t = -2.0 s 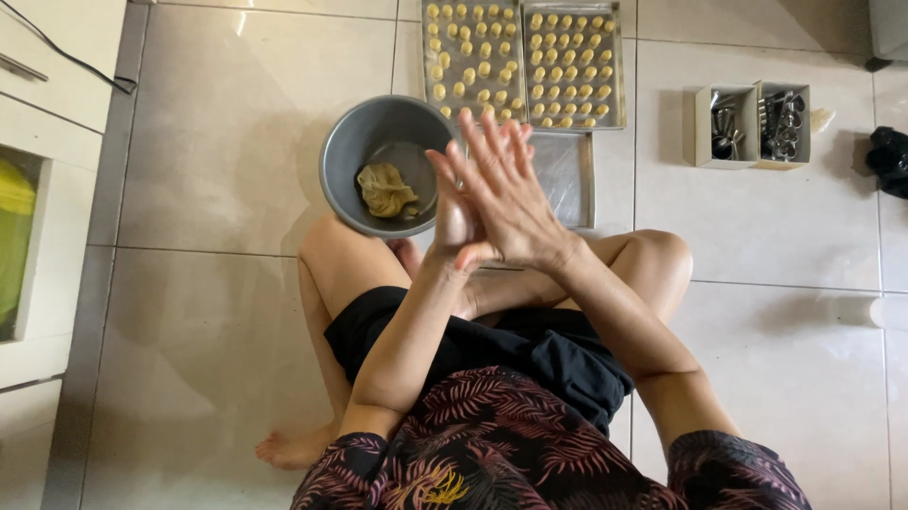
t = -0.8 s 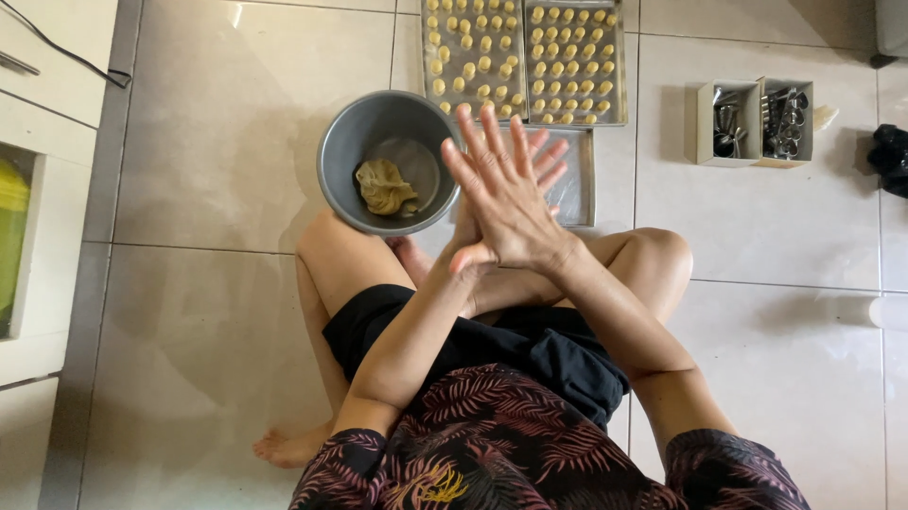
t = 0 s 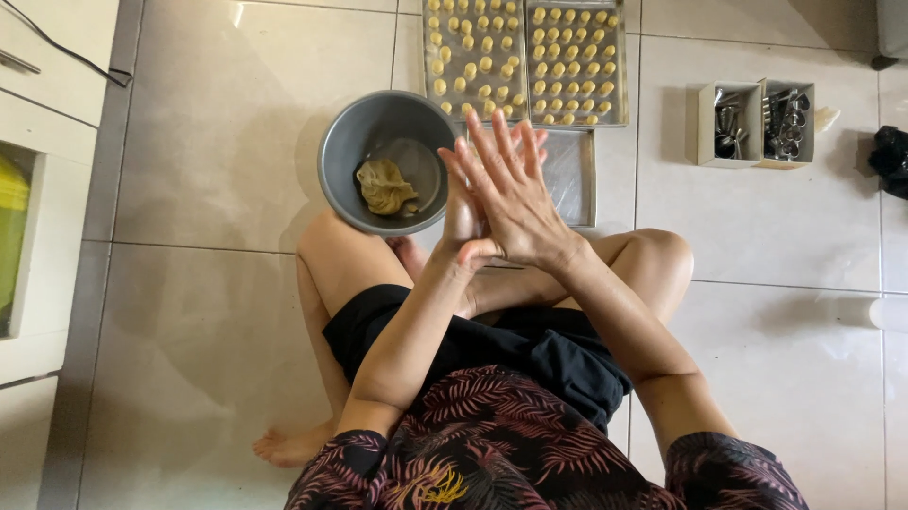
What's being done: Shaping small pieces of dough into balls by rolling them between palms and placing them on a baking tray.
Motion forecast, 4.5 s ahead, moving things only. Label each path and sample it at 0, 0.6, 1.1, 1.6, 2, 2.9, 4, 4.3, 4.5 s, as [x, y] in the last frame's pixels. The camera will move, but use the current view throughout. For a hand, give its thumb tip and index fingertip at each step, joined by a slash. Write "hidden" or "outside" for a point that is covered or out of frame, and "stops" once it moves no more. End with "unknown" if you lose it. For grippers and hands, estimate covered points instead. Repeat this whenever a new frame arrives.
small yellow dough ball: hidden hidden hidden [491, 219] [487, 221] hidden [473, 184] stops
large lump of dough: [383, 187] [383, 187] [383, 187] [383, 187] [383, 187] [383, 187] [380, 179] stops
left hand: [435, 142]/[511, 118] [476, 202]/[497, 118] [461, 149]/[510, 123] [434, 146]/[520, 115] [443, 146]/[526, 119] [343, 160]/[399, 119] [391, 209]/[398, 183] [383, 199]/[390, 177] [380, 203]/[386, 183]
right hand: [452, 309]/[423, 191] [444, 297]/[424, 171] [459, 293]/[437, 178] [568, 201]/[552, 138] [483, 231]/[482, 202] [475, 187]/[483, 176] [418, 205]/[417, 198] [411, 195]/[413, 197] [419, 180]/[421, 181]

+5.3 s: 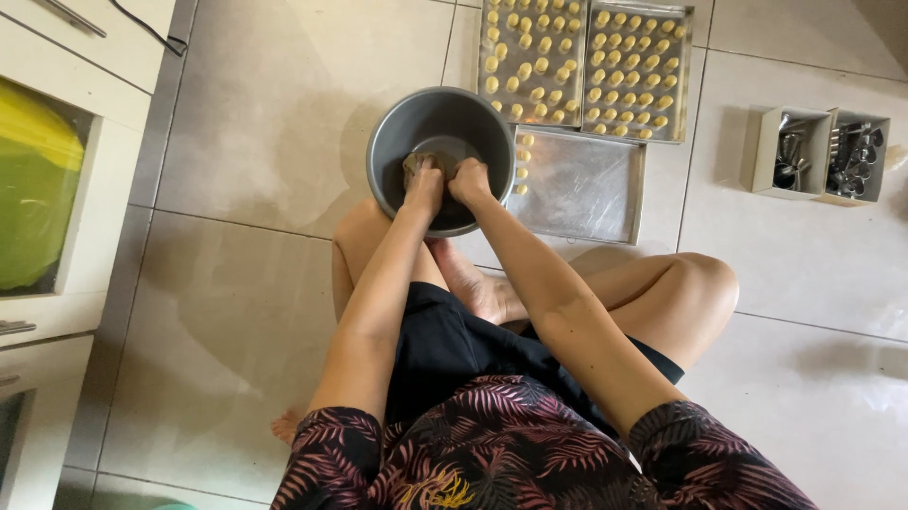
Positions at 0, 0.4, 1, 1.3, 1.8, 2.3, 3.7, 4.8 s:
large lump of dough: [427, 167] [417, 168] [421, 171] [442, 198] stops
left hand: [430, 185]/[435, 168] [430, 183]/[438, 179] [437, 190]/[445, 187] [485, 150]/[537, 144] [525, 182]/[560, 163] [459, 310]/[548, 204] [473, 270]/[534, 164] [480, 240]/[540, 158]
right hand: [457, 181]/[452, 182] [449, 191]/[450, 188] [542, 198]/[545, 189] [541, 223]/[537, 209] [568, 229]/[566, 197] [470, 333]/[459, 220] unknown

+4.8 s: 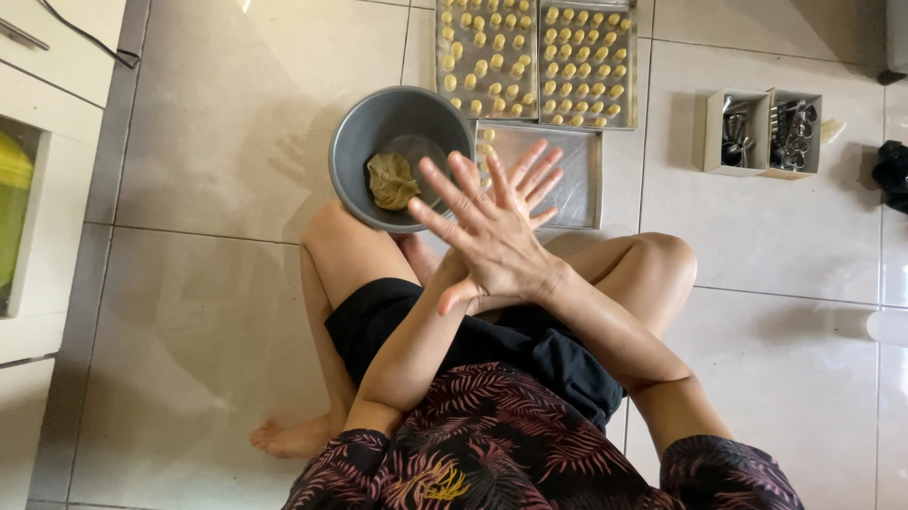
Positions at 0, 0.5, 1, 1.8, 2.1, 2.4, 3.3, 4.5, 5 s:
left hand: [435, 222]/[488, 140] [440, 154]/[512, 127] [419, 158]/[501, 123] [451, 148]/[519, 125] [444, 147]/[513, 122] [445, 150]/[513, 127] [431, 151]/[512, 125] [456, 139]/[534, 127] [436, 270]/[470, 159]

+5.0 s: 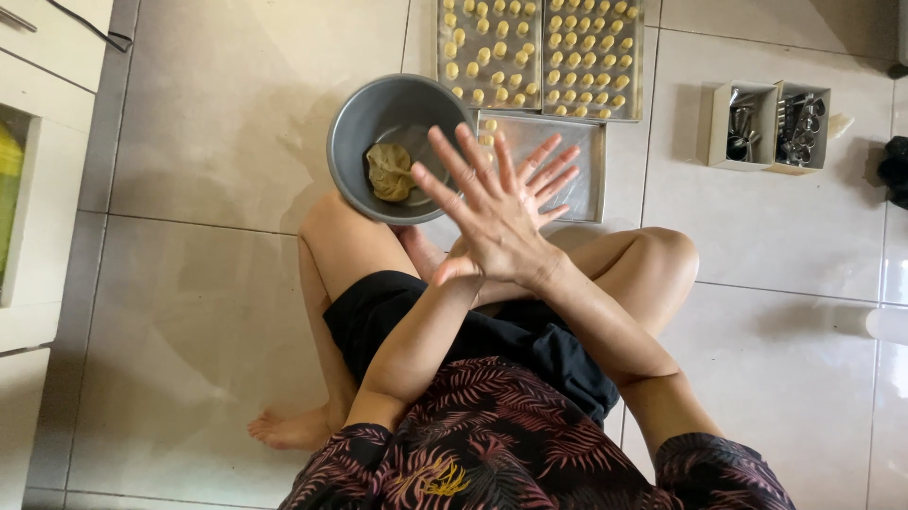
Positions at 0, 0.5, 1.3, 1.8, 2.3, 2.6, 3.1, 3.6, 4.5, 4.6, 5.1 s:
large lump of dough: [390, 171] [390, 171] [390, 171] [390, 171] [390, 171] [390, 171] [390, 171] [390, 171] [389, 151] stops
left hand: [438, 265]/[474, 153] [438, 148]/[513, 118] [436, 140]/[519, 116] [436, 147]/[513, 123] [362, 152]/[422, 115] [357, 153]/[412, 116] [359, 155]/[410, 119] [329, 152]/[357, 131] [398, 178]/[406, 174] [398, 176]/[404, 174] [388, 169]/[393, 162]
right hand: [438, 272]/[438, 148] [458, 259]/[448, 135] [499, 219]/[495, 196] [487, 220]/[492, 207] [491, 203]/[496, 189] [486, 200]/[486, 193] [488, 194]/[487, 189] [511, 171]/[511, 154] [420, 178]/[425, 176] stops

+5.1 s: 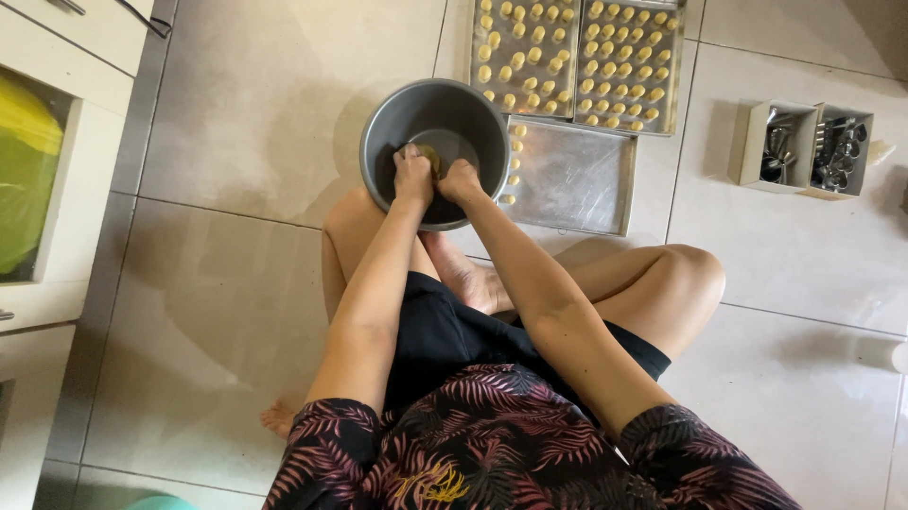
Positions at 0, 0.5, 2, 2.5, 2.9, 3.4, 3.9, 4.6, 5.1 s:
small yellow dough ball: hidden [441, 174] [585, 279] [557, 274] [579, 293] hidden hidden [552, 260] [561, 221]
large lump of dough: [427, 160] [420, 152] [432, 190] stops
left hand: [416, 171]/[421, 164] [416, 155]/[415, 148] [575, 275]/[578, 265] [559, 270]/[564, 261] [515, 247]/[587, 230] [512, 304]/[615, 207] [515, 202]/[601, 174] [515, 185]/[604, 169] [486, 175]/[568, 156]
right hand: [442, 185]/[452, 180] [437, 171]/[441, 170] [585, 285]/[599, 259] [576, 290]/[588, 244] [568, 299]/[582, 280] [488, 384]/[487, 245] [523, 324]/[533, 174] [734, 304]/[663, 161] [558, 226]/[561, 215]

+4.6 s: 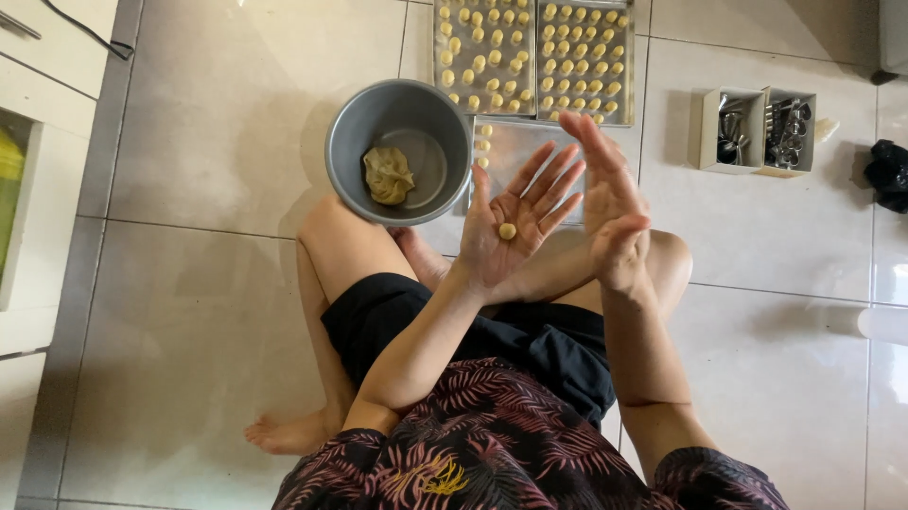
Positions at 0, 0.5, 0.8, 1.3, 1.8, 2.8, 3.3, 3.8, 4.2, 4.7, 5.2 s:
small yellow dough ball: [506, 231] [511, 194] [506, 166] [500, 135] stops
large lump of dough: [387, 174] [387, 174] [387, 174] [387, 174] [387, 174] [392, 157] [375, 161] [391, 171] stops
left hand: [465, 163]/[545, 142] [437, 156]/[513, 134] [343, 170]/[397, 134] [330, 178]/[381, 141] [388, 172]/[395, 143] [384, 177]/[385, 165] [436, 160]/[422, 141] [489, 147]/[516, 124] [457, 149]/[549, 133] [429, 145]/[525, 102] [456, 282]/[523, 151]
right hand: [648, 235]/[581, 118] [509, 200]/[512, 189] [522, 134]/[526, 125] [503, 141]/[498, 132] [430, 138]/[428, 114] [395, 184]/[400, 182] [534, 184]/[533, 171] [525, 219]/[510, 193] [469, 266]/[478, 123] [461, 319]/[437, 191] [472, 295]/[463, 160]

